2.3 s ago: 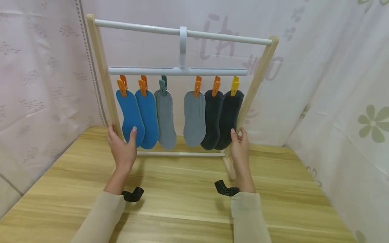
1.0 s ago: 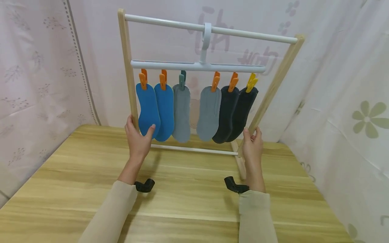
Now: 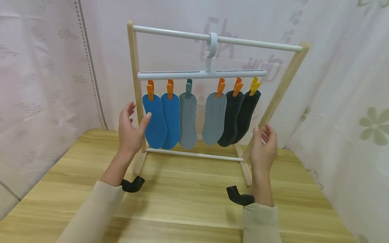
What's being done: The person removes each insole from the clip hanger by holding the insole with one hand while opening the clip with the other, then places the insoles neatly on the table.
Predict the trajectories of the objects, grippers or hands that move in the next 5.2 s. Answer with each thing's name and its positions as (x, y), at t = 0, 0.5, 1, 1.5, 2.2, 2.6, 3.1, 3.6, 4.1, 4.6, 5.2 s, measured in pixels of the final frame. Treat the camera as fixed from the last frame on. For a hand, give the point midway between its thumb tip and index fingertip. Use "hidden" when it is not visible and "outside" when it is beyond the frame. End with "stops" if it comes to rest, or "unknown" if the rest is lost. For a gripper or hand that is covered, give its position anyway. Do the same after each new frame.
blue insole: (155, 121) (155, 121) (155, 121) (153, 126) (157, 127) (157, 128) (154, 127) (154, 130) (157, 138) (148, 151) (143, 163)
left hand: (148, 108) (151, 82) (158, 81) (158, 84) (161, 84) (162, 87) (162, 82) (162, 80) (162, 80) (163, 81) (164, 83)
right hand: (266, 126) (213, 126) (176, 126) (169, 130) (173, 133) (173, 133) (171, 132) (171, 135) (174, 142) (166, 155) (159, 164)

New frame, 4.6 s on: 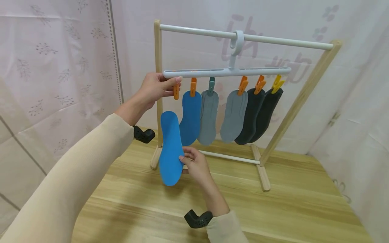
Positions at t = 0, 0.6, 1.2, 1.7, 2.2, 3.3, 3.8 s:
blue insole: (171, 148) (166, 160) (164, 167) (164, 170) stops
right hand: (187, 152) (180, 162) (178, 167) (179, 169) (175, 172) (183, 158) (200, 131)

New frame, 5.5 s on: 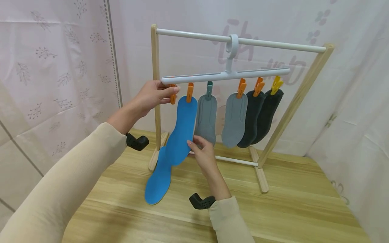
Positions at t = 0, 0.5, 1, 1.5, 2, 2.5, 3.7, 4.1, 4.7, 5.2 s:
blue insole: (183, 131) (184, 130) (184, 131) (184, 131) (183, 131) (184, 131) (185, 132) (184, 135) (183, 146) (181, 155)
left hand: (184, 90) (184, 85) (192, 87) (196, 84) (198, 84) (198, 83) stops
right hand: (194, 140) (196, 137) (197, 136) (196, 137) (195, 137) (196, 137) (197, 137) (197, 139) (196, 150) (195, 156)

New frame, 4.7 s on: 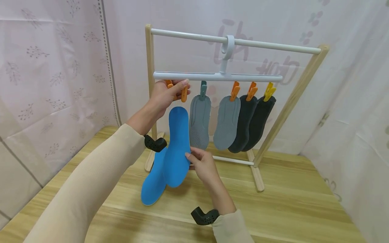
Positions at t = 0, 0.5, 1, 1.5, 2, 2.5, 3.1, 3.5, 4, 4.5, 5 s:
blue insole: (178, 147) (176, 156) (177, 166) (177, 171) (174, 177) stops
right hand: (192, 151) (190, 156) (191, 164) (191, 166) (189, 172) (188, 174) (190, 176) (191, 177) (191, 174) (203, 147) (214, 131)

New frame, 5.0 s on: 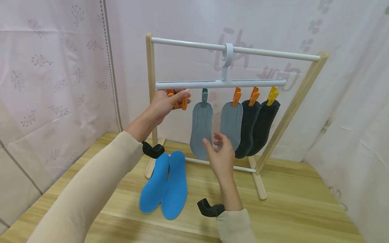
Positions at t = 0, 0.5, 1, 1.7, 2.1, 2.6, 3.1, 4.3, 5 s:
gray insole: (201, 131) (202, 132) (199, 136) (200, 138) stops
left hand: (195, 92) (195, 93) (196, 95) (196, 99) (195, 101) (196, 104) (204, 104) (214, 98) (215, 96)

